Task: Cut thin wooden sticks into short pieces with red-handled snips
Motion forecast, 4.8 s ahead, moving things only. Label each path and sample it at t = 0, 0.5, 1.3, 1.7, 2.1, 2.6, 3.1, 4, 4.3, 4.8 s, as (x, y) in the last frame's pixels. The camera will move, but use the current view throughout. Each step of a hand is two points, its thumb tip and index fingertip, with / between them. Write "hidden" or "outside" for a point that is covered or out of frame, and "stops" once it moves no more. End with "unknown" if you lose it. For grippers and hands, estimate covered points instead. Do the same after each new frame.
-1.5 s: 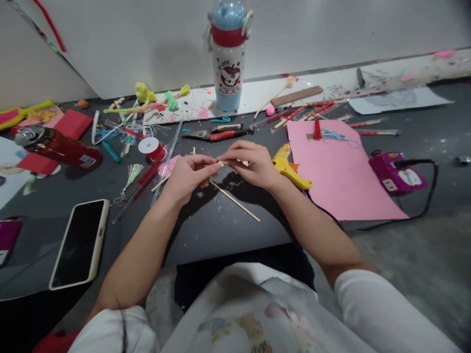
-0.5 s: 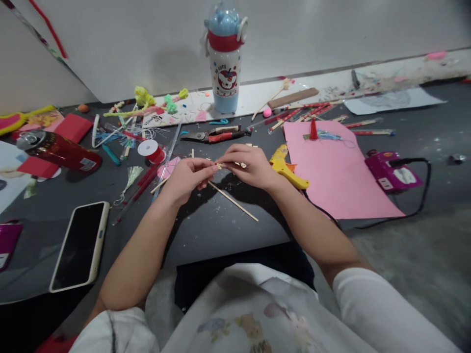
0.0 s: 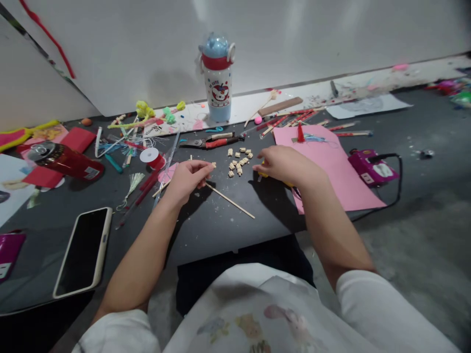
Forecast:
yellow hot glue gun: (274, 176) (270, 164) (254, 143) (251, 143) (248, 149) stops
small glued bundle of short wooden pieces: (213, 165) (220, 170) (211, 161) (205, 158) stops
left hand: (217, 167)/(214, 170) (223, 172)/(219, 174) (214, 163)/(214, 165) (207, 159)/(210, 161) (207, 160)/(210, 161) (208, 160)/(210, 163) (208, 160)/(208, 165) (207, 161)/(209, 162) (206, 161)/(208, 161) (205, 159)/(203, 160)
right hand: (255, 167)/(260, 162) (273, 178)/(282, 169) (259, 149)/(253, 156) (251, 153)/(244, 159) (249, 159)/(244, 170) (247, 160)/(246, 174) stops

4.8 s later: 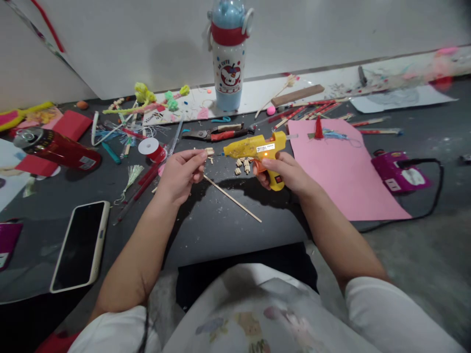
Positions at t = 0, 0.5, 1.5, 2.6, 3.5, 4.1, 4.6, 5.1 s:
yellow hot glue gun: (261, 150) (281, 134) (286, 165) stops
small glued bundle of short wooden pieces: (210, 151) (208, 150) (190, 143) (197, 144) (215, 157) (216, 160) (217, 162) (219, 165)
left hand: (210, 155)/(208, 156) (209, 153)/(207, 153) (191, 145)/(193, 146) (198, 146)/(200, 147) (216, 160)/(217, 163) (217, 162)/(215, 165) (218, 164)/(215, 166) (220, 167)/(216, 170)
right hand: (260, 160)/(255, 173) (273, 148)/(269, 153) (218, 160)/(217, 159) (217, 158)/(218, 159) (222, 160)/(223, 160) (222, 162)/(223, 163) (221, 163)/(223, 162) (222, 169)/(219, 166)

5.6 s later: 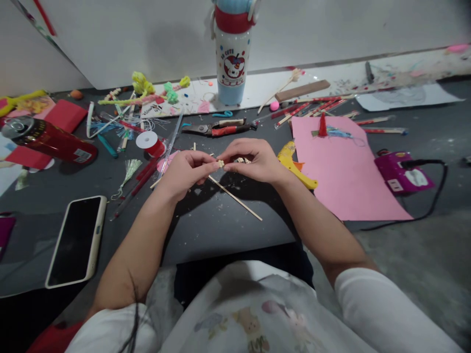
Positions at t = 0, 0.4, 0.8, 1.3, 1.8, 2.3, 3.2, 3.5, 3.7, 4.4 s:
left hand: (221, 165)/(218, 168) (220, 160)/(218, 154) (220, 161)/(221, 157) (221, 161)/(223, 159) (220, 157)/(217, 158) (219, 155)/(218, 161) (219, 165)/(218, 159) (218, 165)/(217, 159) (219, 169)/(218, 160) (224, 159)/(220, 154)
right hand: (224, 170)/(219, 162) (226, 161)/(222, 156) (224, 161)/(221, 156) (225, 162)/(221, 158) (224, 160)/(218, 152) (221, 163)/(218, 154) (224, 166)/(218, 153) (225, 165)/(217, 154) (225, 165)/(217, 155) (223, 164)/(228, 142)

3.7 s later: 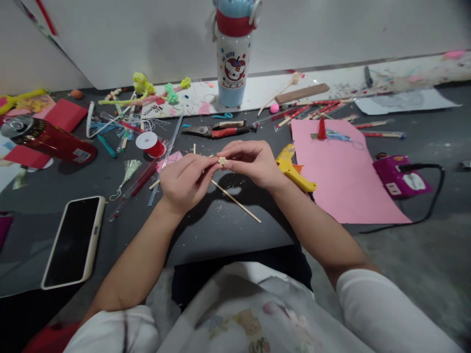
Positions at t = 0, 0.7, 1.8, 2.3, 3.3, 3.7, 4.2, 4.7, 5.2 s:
left hand: (219, 170)/(218, 162) (224, 161)/(220, 156) (220, 157)/(218, 153) (215, 154)/(219, 152) (222, 166)/(220, 167) (221, 158)/(218, 169) (221, 167)/(220, 151) (219, 164)/(220, 156) (218, 164)/(220, 155)
right hand: (225, 167)/(217, 157) (222, 166)/(228, 145) (223, 161)/(236, 144) (221, 162)/(228, 143) (223, 170)/(214, 163) (221, 168)/(214, 158) (221, 164)/(217, 160) (224, 162)/(220, 155) (221, 160)/(221, 159)

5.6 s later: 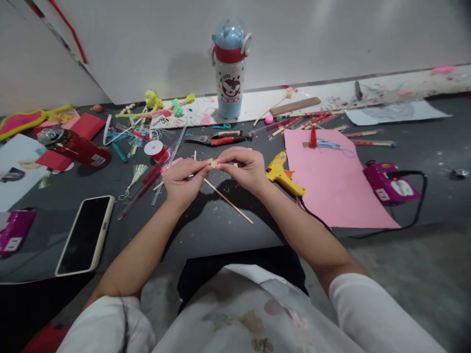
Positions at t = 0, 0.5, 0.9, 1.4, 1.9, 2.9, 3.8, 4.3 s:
small glued bundle of short wooden pieces: (213, 164) (213, 163) (211, 161) (240, 138) hidden hidden hidden hidden
left hand: (213, 168)/(213, 160) (211, 166)/(211, 158) (210, 165)/(212, 158) (208, 163)/(210, 158) (213, 166)/(215, 162) (214, 169)/(216, 165) (220, 172)/(220, 163) (223, 175)/(220, 171)
right hand: (214, 167)/(216, 166) (216, 166)/(215, 164) (213, 165)/(213, 161) (240, 142)/(238, 141) (271, 142)/(269, 142) (283, 112)/(272, 119) (238, 137)/(238, 142) (223, 154)/(223, 159)

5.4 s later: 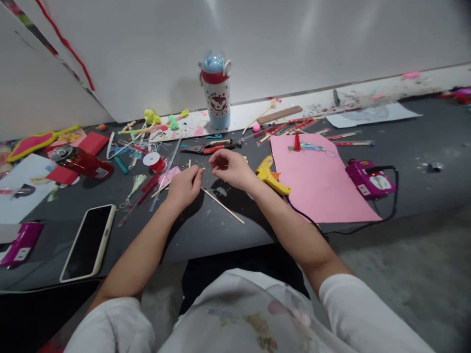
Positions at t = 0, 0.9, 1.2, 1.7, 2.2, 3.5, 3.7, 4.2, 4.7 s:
yellow hot glue gun: (267, 175) (267, 175) (267, 175) (267, 175) (267, 175) (271, 150) (267, 160) stops
left hand: (202, 172)/(197, 182) (210, 179)/(206, 183) (208, 180)/(201, 189) (207, 181)/(197, 192) (210, 182)/(203, 189) (213, 183)/(217, 178) (212, 184)/(217, 179) (214, 186)/(217, 182) (210, 179)/(204, 187)
right hand: (214, 172)/(211, 164) (238, 150)/(238, 143) (268, 150)/(273, 150) (268, 179)/(278, 175) (266, 183)/(272, 172) (236, 160)/(234, 161) (218, 175)/(216, 175) (218, 172)/(221, 175) (227, 163)/(229, 165)

